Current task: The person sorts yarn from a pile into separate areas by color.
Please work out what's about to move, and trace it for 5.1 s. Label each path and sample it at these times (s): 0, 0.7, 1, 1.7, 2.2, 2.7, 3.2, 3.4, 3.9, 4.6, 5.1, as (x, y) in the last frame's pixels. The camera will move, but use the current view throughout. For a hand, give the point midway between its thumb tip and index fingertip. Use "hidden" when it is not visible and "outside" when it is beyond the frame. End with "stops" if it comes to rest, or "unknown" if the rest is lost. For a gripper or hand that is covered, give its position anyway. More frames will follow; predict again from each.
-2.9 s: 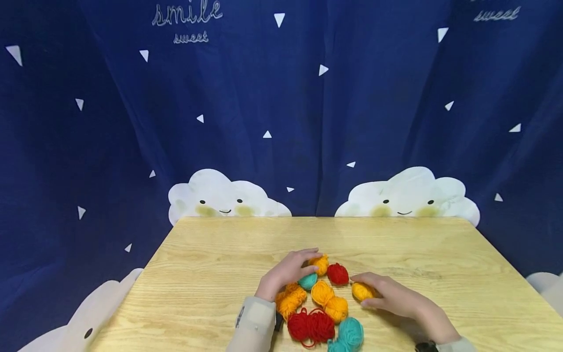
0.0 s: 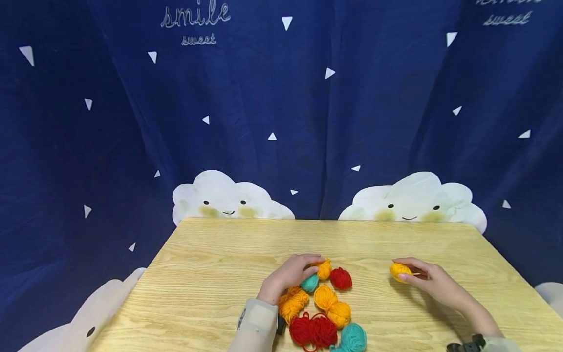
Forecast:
small yellow yarn ball: (401, 272) (419, 268) (425, 267) (431, 266) (432, 269) stops
round yellow yarn ball: (323, 269) (323, 269) (323, 269) (323, 269) (323, 269) (323, 269) (322, 266) (322, 264) (326, 262) (344, 262) (362, 263)
right hand: (398, 267) (416, 263) (421, 262) (426, 261) (426, 266) stops

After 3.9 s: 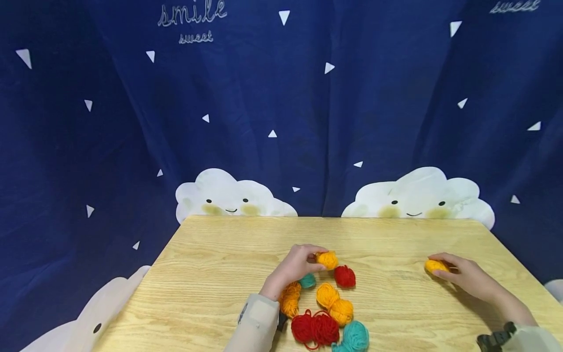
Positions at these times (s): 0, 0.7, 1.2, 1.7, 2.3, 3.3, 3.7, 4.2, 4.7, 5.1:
round yellow yarn ball: (327, 260) (345, 259) (363, 261) (380, 263) (398, 263) (420, 268) (420, 269) (420, 274) stops
left hand: (330, 259) (348, 259) (366, 259) (383, 261) (402, 262) (425, 267) (424, 268) (425, 266) (420, 262) (414, 260)

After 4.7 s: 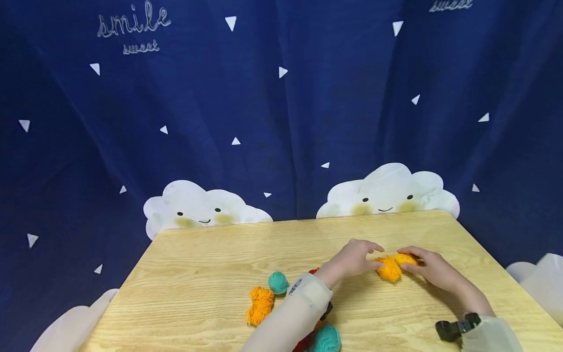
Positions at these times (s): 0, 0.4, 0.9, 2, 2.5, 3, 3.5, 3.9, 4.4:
loose yellow yarn bundle: (260, 306) (260, 306) (260, 306) (260, 306) (253, 310) (252, 315) (253, 308) (275, 301) (314, 291)
left hand: (387, 258) (380, 257) (361, 261) (272, 276) (267, 294) (267, 305) (266, 294) (285, 286) (324, 277)

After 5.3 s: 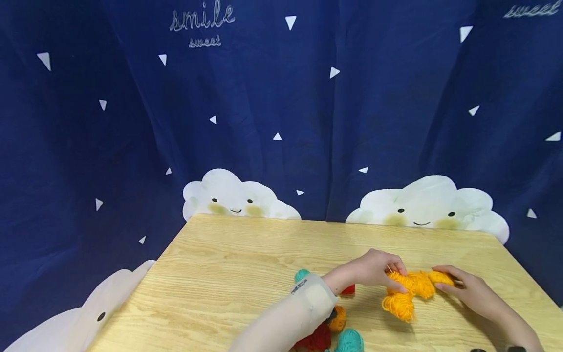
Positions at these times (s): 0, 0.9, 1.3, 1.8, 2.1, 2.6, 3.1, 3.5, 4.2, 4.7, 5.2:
loose yellow yarn bundle: (399, 297) (418, 308) stops
tied yellow yarn skein: (336, 318) (336, 318) (336, 318) (336, 318) (336, 318) (336, 318) (336, 318) (336, 318) (336, 318) (314, 314) (319, 316)
left hand: (406, 284) (416, 292) (417, 293) (421, 288) (424, 281) (433, 288) (410, 292) (382, 290) (343, 309) (338, 313) (337, 313)

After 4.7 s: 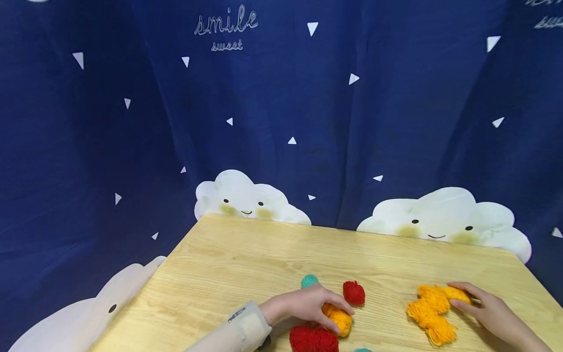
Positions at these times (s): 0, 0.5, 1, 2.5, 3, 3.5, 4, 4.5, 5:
tied yellow yarn skein: (337, 319) (340, 320) (339, 312) (407, 320) (430, 333) (434, 340) (432, 343) (423, 339) (423, 339)
left hand: (348, 322) (347, 322) (349, 310) (414, 321) (434, 333) (442, 347) (442, 346) (439, 329) (405, 293)

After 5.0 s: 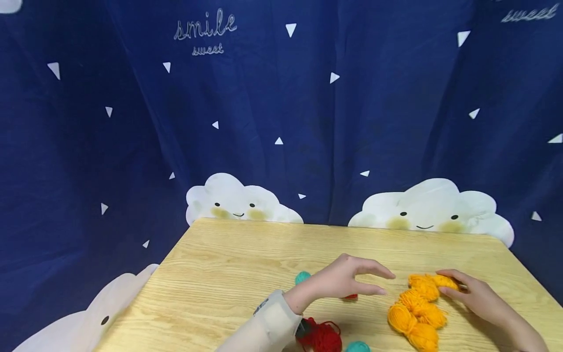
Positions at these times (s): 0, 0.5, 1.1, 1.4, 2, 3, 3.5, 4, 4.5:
small red yarn ball: (350, 295) (350, 295) (347, 287) (345, 288) (344, 278) (320, 255) (315, 258) stops
left hand: (392, 284) (356, 270) (358, 284) (356, 291) (353, 279) (329, 255) (324, 256) stops
right hand: (439, 279) (438, 279) (438, 279) (438, 279) (439, 279) (438, 279) (437, 279) (437, 278) (421, 267)

